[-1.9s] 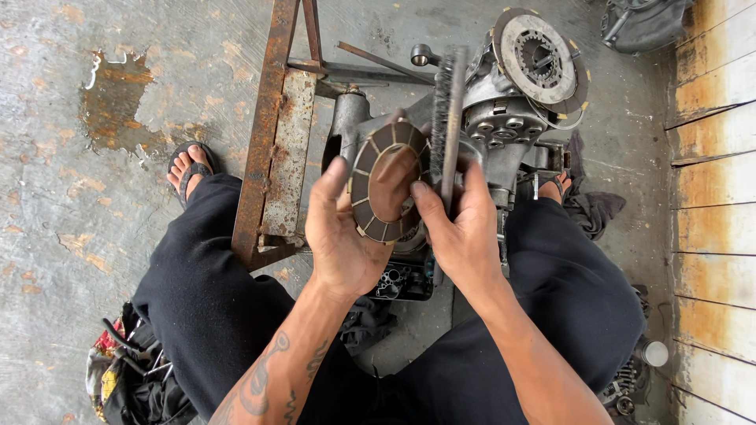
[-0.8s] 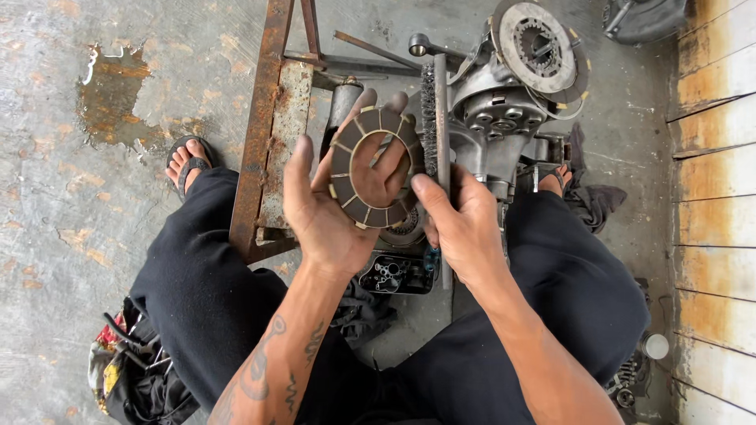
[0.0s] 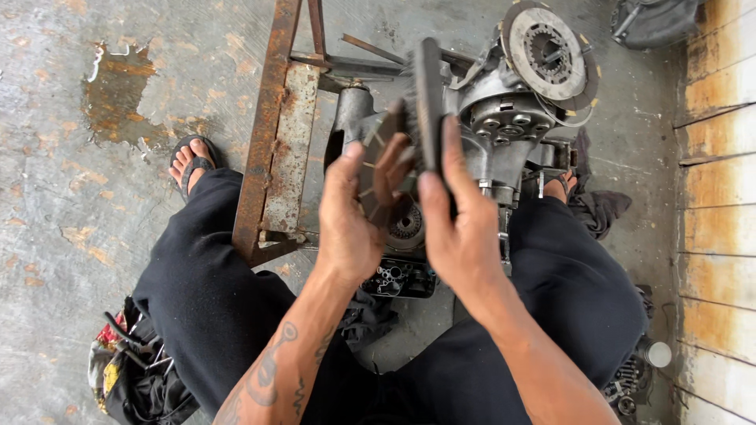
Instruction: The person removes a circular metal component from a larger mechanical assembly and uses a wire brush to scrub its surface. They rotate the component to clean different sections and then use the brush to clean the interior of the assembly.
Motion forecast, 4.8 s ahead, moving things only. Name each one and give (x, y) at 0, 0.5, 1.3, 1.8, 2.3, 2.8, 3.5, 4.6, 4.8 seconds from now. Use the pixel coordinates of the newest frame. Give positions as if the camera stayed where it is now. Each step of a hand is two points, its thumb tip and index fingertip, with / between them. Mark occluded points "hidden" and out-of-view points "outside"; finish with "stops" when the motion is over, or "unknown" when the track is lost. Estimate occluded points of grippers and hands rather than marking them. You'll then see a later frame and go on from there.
brown segmented clutch friction ring: (380, 165) (388, 167) (374, 178) (381, 173) (360, 149) (383, 155) (326, 138) (287, 150) (311, 159)
wire brush with gray handle: (431, 142) (445, 169) (408, 159) (454, 161) (453, 122) (466, 161) (435, 181) (367, 194) (366, 176)
left hand: (349, 155)/(403, 140) (334, 168)/(383, 95) (350, 147)/(392, 126) (328, 147)/(382, 96) (325, 139)/(315, 131) (331, 159)/(362, 111) (250, 143)/(317, 103) (228, 152)/(253, 75) (267, 149)/(299, 84)
right hand: (428, 186)/(452, 126) (430, 189)/(431, 169) (403, 207)/(414, 152) (417, 185)/(425, 190) (452, 170)/(464, 113) (429, 187)/(436, 200) (403, 227)/(460, 139) (376, 234)/(387, 193) (386, 221)/(388, 183)

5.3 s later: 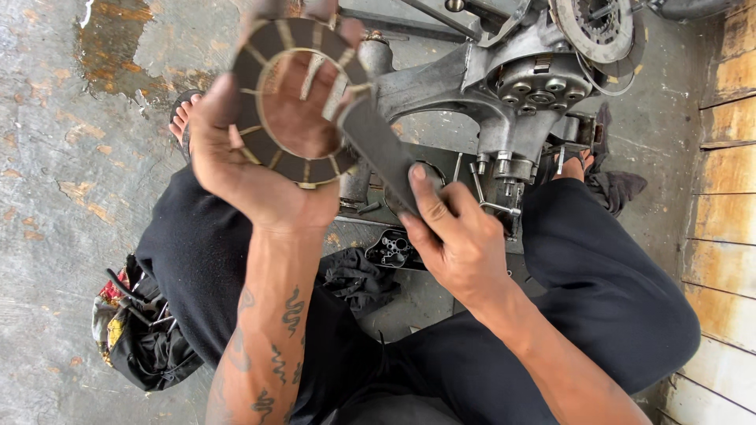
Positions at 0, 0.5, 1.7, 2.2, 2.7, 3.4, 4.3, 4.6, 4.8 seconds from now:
brown segmented clutch friction ring: (302, 103) (313, 103) (351, 113) (379, 120) (303, 103) (344, 121) (399, 141) (372, 134) (351, 124)
wire brush with gray handle: (393, 174) (399, 184) (497, 151) (442, 175) (408, 174) (486, 180) (434, 200) (443, 181) (410, 184)
left hand: (217, 92)/(267, 32) (252, 87)/(293, 21) (288, 93)/(344, 15) (382, 147)/(387, 59) (214, 102)/(285, 9) (257, 103)/(342, 28) (392, 142)/(398, 49) (333, 119)/(359, 49) (310, 112)/(336, 39)
right hand: (407, 217)/(419, 181) (410, 229)/(419, 192) (447, 182)/(441, 169) (414, 175)/(435, 213) (417, 219)/(426, 178) (456, 208)/(465, 240) (414, 188)/(431, 222) (448, 192)/(440, 155) (414, 230)/(426, 183)

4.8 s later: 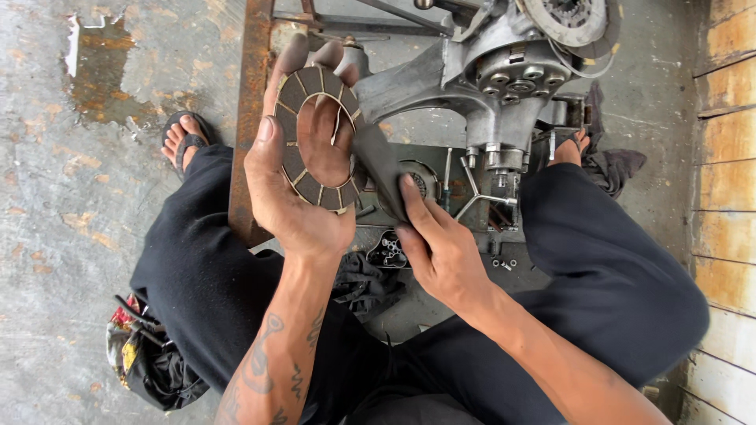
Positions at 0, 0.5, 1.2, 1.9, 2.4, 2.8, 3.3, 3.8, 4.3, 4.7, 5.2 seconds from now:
brown segmented clutch friction ring: (320, 139) (359, 148) (370, 143) (249, 128) (293, 131) (297, 133) (240, 125) (359, 148) (348, 133) (306, 134) (253, 127)
wire brush with gray handle: (393, 189) (476, 180) (437, 175) (454, 190) (433, 183) (405, 176) (438, 182) (476, 151) (424, 174) (377, 178) (382, 203)
left hand: (274, 133)/(297, 56) (292, 125)/(354, 56) (338, 125)/(373, 60) (125, 138)/(226, 24) (209, 128)/(280, 39) (220, 124)/(287, 51) (133, 131)/(230, 51) (275, 115)/(373, 58) (308, 155)/(314, 51) (236, 137)/(279, 50) (164, 135)/(214, 39)
right hand: (403, 234)/(409, 186) (447, 183)/(460, 207) (406, 185)/(412, 207) (451, 228)/(467, 190) (439, 230)/(450, 188) (416, 216)/(420, 182) (432, 216)/(480, 149) (424, 178)/(446, 214) (387, 186)/(411, 219) (383, 228)/(397, 176) (394, 237)/(396, 202)

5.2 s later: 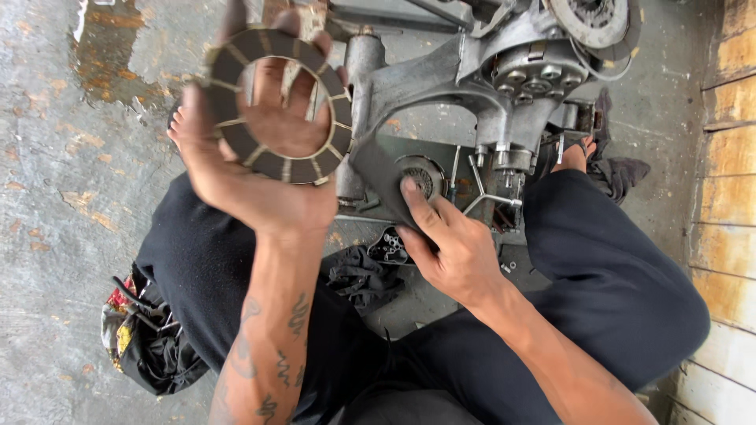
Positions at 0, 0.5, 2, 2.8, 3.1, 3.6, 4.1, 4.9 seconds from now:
brown segmented clutch friction ring: (279, 106) (297, 105) (344, 123) (398, 135) (409, 148) (397, 138) (354, 123) (360, 126)
wire brush with gray handle: (396, 195) (419, 183) (400, 186) (503, 168) (493, 173) (457, 188) (404, 182) (478, 177)
left hand: (194, 107)/(245, 14) (201, 92)/(277, 24) (284, 102)/(331, 45) (325, 113)/(409, 87) (346, 107)/(436, 78) (361, 148)/(368, 39) (305, 113)/(326, 31) (293, 108)/(334, 27)
right hand: (405, 229)/(412, 194) (424, 220)/(436, 174) (403, 230)/(415, 191) (470, 194)/(478, 187) (447, 192)/(459, 212) (418, 203)/(436, 236) (405, 216)/(427, 169) (461, 206)/(476, 171)

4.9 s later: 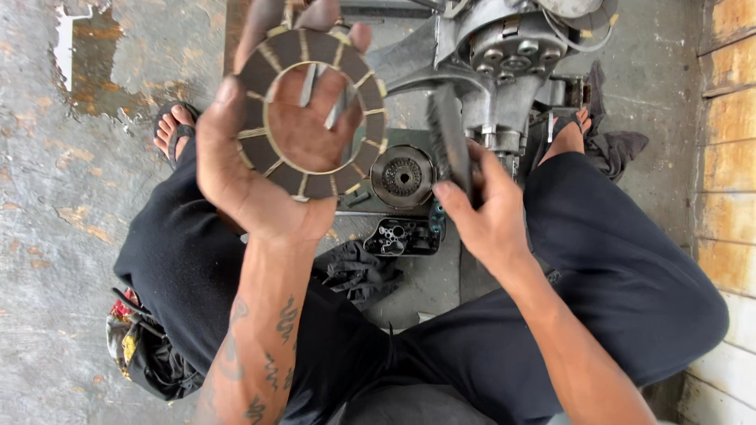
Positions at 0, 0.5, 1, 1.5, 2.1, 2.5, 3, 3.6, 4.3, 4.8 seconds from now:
brown segmented clutch friction ring: (312, 114) (365, 151) (359, 127) (365, 134) (436, 162) (444, 169) (434, 166) (414, 158) (417, 134) (422, 156)
wire brush with gray handle: (456, 159) (437, 195) (420, 153) (490, 122) (514, 158) (515, 160) (514, 153) (444, 123) (495, 135) (503, 118)
left hand: (230, 101)/(274, 11) (269, 106)/(350, 48) (357, 128)/(334, 33) (340, 119)/(348, 40) (422, 141)/(402, 166) (416, 141)/(427, 141) (427, 141)/(441, 126) (424, 157)/(440, 155) (421, 131)/(431, 114) (425, 138)/(433, 126)
right hand: (439, 191)/(454, 153) (397, 208)/(416, 235) (420, 192)/(441, 125) (468, 142)/(480, 108) (470, 157)/(484, 169) (476, 162)/(497, 174) (473, 157)/(504, 128) (437, 150)/(460, 103) (495, 152)/(526, 90) (499, 125)/(506, 88)

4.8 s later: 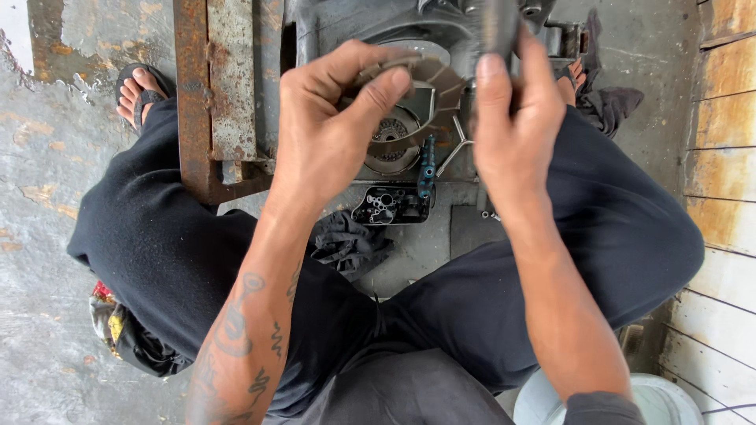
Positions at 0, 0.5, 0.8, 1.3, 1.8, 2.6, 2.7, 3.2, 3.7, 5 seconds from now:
brown segmented clutch friction ring: (404, 104) (422, 89) (416, 64) (419, 81) (412, 109) (422, 117) (422, 78) (425, 98) (412, 81) (412, 100)
wire brush with gray handle: (496, 59) (513, 84) (485, 77) (505, 74) (483, 86) (516, 72) (528, 79) (518, 82) (491, 59) (476, 59)
left hand: (407, 80)/(417, 67) (419, 88)/(431, 65) (408, 79)/(416, 58) (400, 67)/(409, 48) (418, 85)/(437, 74) (423, 91)/(440, 63) (396, 62)/(413, 33) (419, 79)/(403, 67) (412, 71)/(421, 43) (415, 91)/(429, 63)
right hand: (492, 66)/(499, 24) (456, 97)/(471, 96) (496, 103)/(481, 49) (493, 65)/(482, 101) (463, 88)/(463, 75) (496, 73)/outside (483, 92)/(495, 74) (469, 98)/(481, 100) (491, 81)/(529, 11) (474, 68)/outside

